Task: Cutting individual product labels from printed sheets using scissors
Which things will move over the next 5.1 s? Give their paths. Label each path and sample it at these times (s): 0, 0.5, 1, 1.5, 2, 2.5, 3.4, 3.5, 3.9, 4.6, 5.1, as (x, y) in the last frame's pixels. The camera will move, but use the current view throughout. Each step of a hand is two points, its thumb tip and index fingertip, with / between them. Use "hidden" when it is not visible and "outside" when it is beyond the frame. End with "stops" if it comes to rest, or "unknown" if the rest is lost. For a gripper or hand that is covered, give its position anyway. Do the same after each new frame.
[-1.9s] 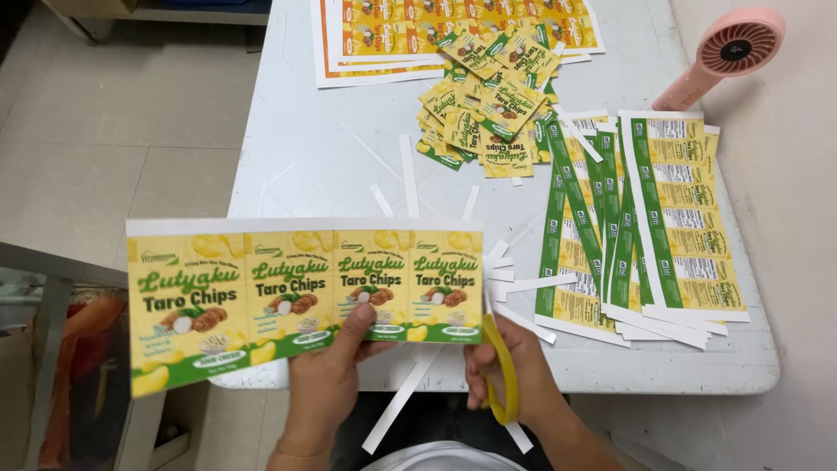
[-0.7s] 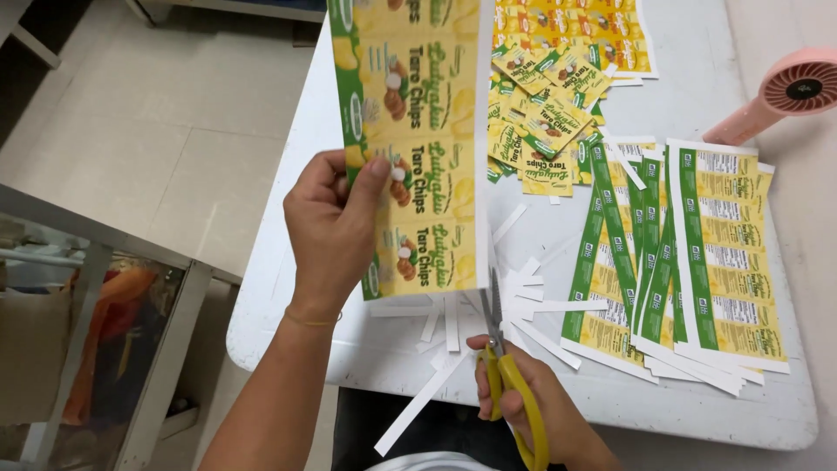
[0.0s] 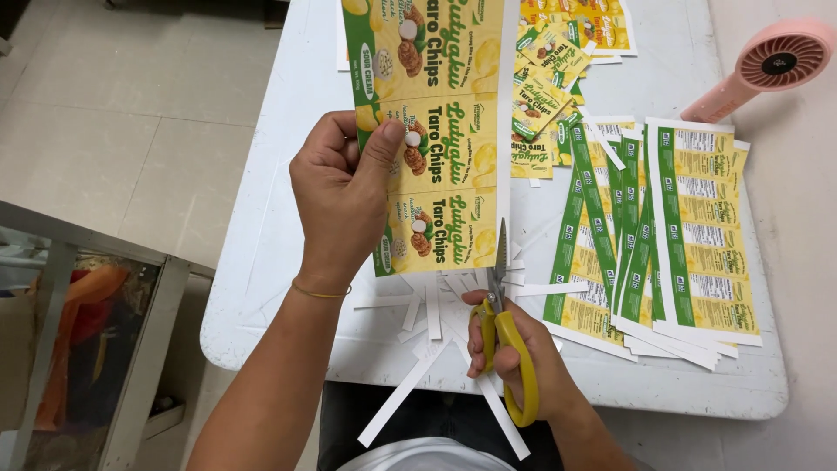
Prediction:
yellow-green strip of four taro chips labels: (432, 109) (428, 111) (427, 115) (429, 116) (429, 116) (431, 116) (430, 119) (433, 116) (452, 105) (463, 116) (460, 120)
left hand: (394, 124)/(391, 131) (393, 129)/(388, 136) (391, 131)/(387, 138) (392, 134)/(388, 141) (392, 134)/(389, 143) (393, 134)/(388, 144) (441, 174)/(403, 132) (442, 175)/(406, 137) (458, 195)/(430, 160) (465, 196)/(440, 155) (465, 198)/(438, 157)
right hand: (512, 357)/(462, 300) (509, 357)/(461, 301) (507, 354)/(461, 301) (501, 352)/(462, 302) (498, 349)/(464, 303) (482, 343)/(467, 305) (479, 341)/(471, 309) (489, 347)/(474, 311) (512, 343)/(478, 307) (494, 338)/(480, 308) (487, 346)/(481, 312)

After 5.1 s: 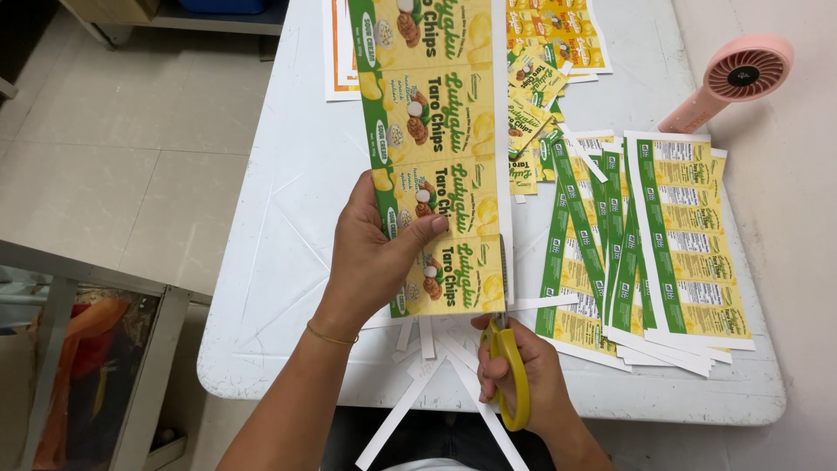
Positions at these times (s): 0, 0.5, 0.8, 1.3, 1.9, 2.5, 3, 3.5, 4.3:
yellow-green strip of four taro chips labels: (435, 147) (450, 169) (452, 170) (449, 171) (449, 172) (442, 183) (445, 193) (448, 193) (458, 221)
yellow-handled scissors: (502, 330) (509, 331) (509, 333) (509, 334) (508, 333) (513, 346) (515, 344) stops
left hand: (444, 220)/(418, 182) (454, 241)/(432, 201) (455, 239)/(433, 199) (455, 242)/(433, 199) (454, 243)/(431, 203) (452, 249)/(428, 210) (452, 260)/(431, 219) (454, 260)/(432, 219) (462, 283)/(442, 240)

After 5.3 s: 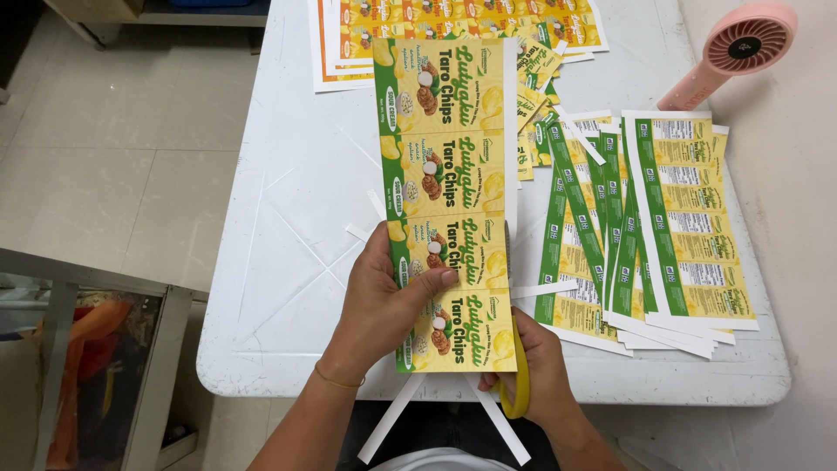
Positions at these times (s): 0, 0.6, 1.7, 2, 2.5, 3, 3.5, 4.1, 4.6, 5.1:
yellow-green strip of four taro chips labels: (449, 209) (444, 213) (450, 233) (450, 241) (455, 268) (456, 267) (463, 284) (462, 291) stops
left hand: (453, 274)/(432, 229) (437, 217)/(434, 220) (441, 238)/(441, 239) (442, 241)/(443, 239) (448, 268)/(450, 263) (449, 266)/(453, 262) (453, 279)/(454, 276) (453, 286)/(456, 279) (456, 291)/(455, 275) (450, 230)/(448, 237)
right hand: (483, 353)/(479, 308) (481, 355)/(478, 312) (480, 348)/(477, 317) (482, 347)/(478, 315) (494, 333)/(482, 310) (483, 342)/(481, 308) (489, 340)/(482, 307) (479, 346)/(482, 306) stops

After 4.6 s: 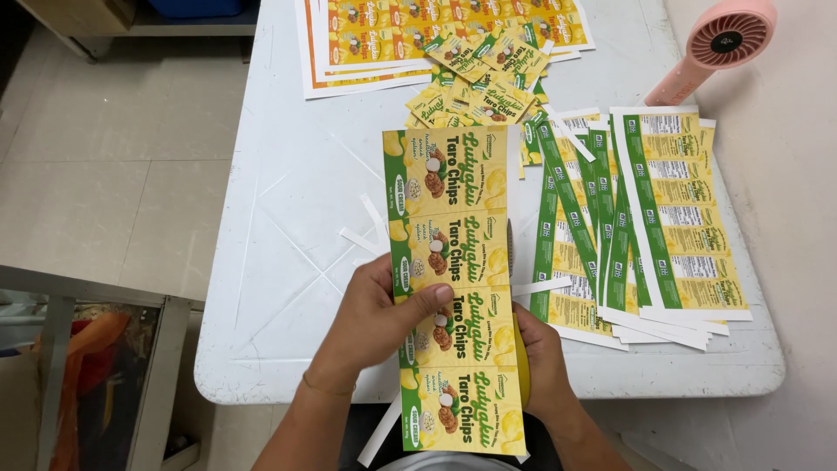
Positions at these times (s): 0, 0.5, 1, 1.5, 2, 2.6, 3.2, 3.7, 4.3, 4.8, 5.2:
yellow-green strip of four taro chips labels: (454, 289) (449, 294) (455, 312) (454, 313) (454, 313) (458, 332) (458, 330) (459, 335) (458, 335) (462, 348) (461, 348)
yellow-handled scissors: (519, 330) (515, 331) (517, 332) (517, 333) (517, 332) (520, 330) (521, 328) (522, 326) (520, 325) (525, 315) (524, 312)
left hand: (449, 291)/(448, 276) (442, 231)/(441, 238) (445, 251)/(440, 267) (445, 251)/(440, 267) (445, 252)/(440, 271) (449, 274)/(449, 284) (451, 272)/(452, 278) (452, 278)/(454, 287) (452, 279)/(451, 288) (457, 292)/(450, 310) (456, 293)/(452, 309)
right hand: (476, 342)/(477, 300) (476, 344)/(474, 309) (482, 336)/(476, 304) (476, 343)/(476, 303) (477, 342)/(477, 303) (481, 338)/(477, 304) (481, 336)/(479, 301) (486, 328)/(480, 297) (480, 335)/(479, 297) (488, 326)/(484, 293) (488, 325)/(485, 294)

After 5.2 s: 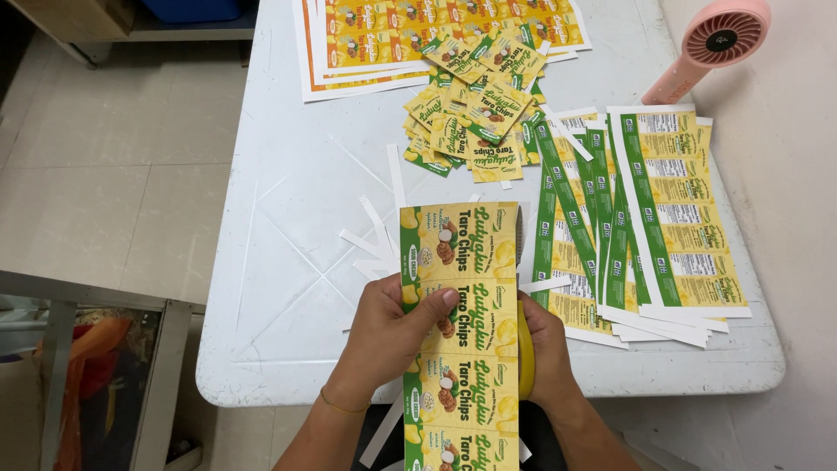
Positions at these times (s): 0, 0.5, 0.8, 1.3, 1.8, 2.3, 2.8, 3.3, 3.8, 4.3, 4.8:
yellow-green strip of four taro chips labels: (460, 348) (459, 347) (457, 345) (377, 282) (328, 381) (391, 417) (389, 444) (409, 401) (369, 357) (287, 335) (280, 428)
yellow-handled scissors: (523, 311) (521, 309) (520, 296) (519, 221) (490, 264) (556, 150) (451, 227) (505, 263) (424, 309) (419, 233) (368, 246)
pile of white paper offcuts: hidden hidden hidden (414, 286) (414, 286) (414, 286) (414, 286) (414, 286) (385, 256) (372, 275) (354, 286)
left hand: (455, 294)/(451, 309) (453, 293)/(446, 314) (451, 290)/(443, 311) (362, 228)/(355, 237) (319, 343)/(329, 343) (386, 409)/(394, 421) (381, 432)/(394, 436) (409, 374)/(422, 381) (357, 312)/(356, 324) (252, 319)/(257, 291) (230, 397)/(243, 360)
right hand: (487, 325)/(484, 294) (487, 320)/(482, 291) (484, 309)/(479, 279) (495, 221)/(496, 252) (483, 284)/(500, 258) (531, 171)/(559, 162) (448, 243)/(458, 225) (492, 288)/(501, 263) (430, 331)/(429, 278) (415, 260)/(424, 230) (361, 278)/(373, 244)

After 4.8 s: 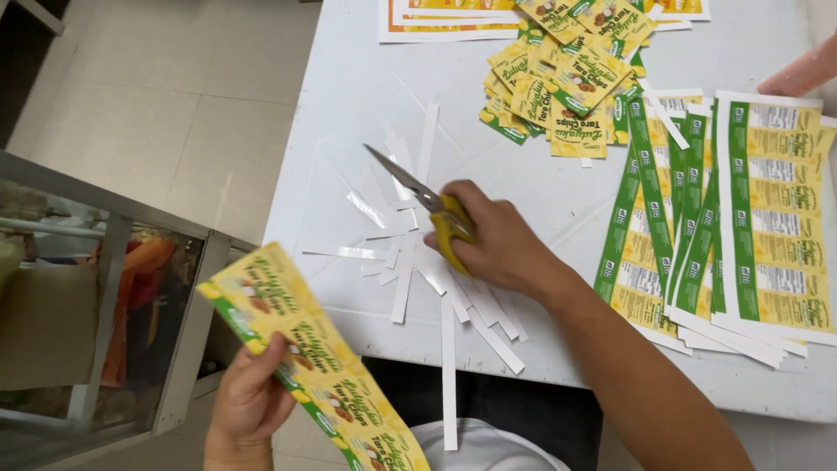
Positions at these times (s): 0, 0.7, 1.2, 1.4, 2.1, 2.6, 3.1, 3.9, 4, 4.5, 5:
yellow-green strip of four taro chips labels: (320, 373) (237, 247) (242, 170) (334, 133) (457, 95) (457, 81) (468, 106) stops
yellow-handled scissors: (437, 209) (466, 379) (511, 359) (596, 322) (627, 283) (564, 224) (561, 209) (556, 214) stops
pile of white paper offcuts: (425, 249) (470, 257) stops
left hand: (278, 336)/(290, 302) (169, 246)/(182, 190) (161, 168)/(196, 136) (262, 129)/(299, 118) (458, 120)/(474, 143) (478, 108)/(472, 110) (488, 136)/(493, 146) (486, 145)/(494, 156) (483, 145)/(499, 164) (487, 143)/(493, 156) (487, 143)/(498, 161)
right hand: (426, 241)/(441, 207) (446, 399)/(462, 373) (491, 392)/(516, 364) (564, 357)/(565, 314) (668, 320)/(576, 269) (577, 256)/(531, 208) (583, 247)/(524, 199) (574, 252)/(520, 203) (572, 253)/(521, 204) (561, 245)/(523, 208) (552, 242)/(524, 210)

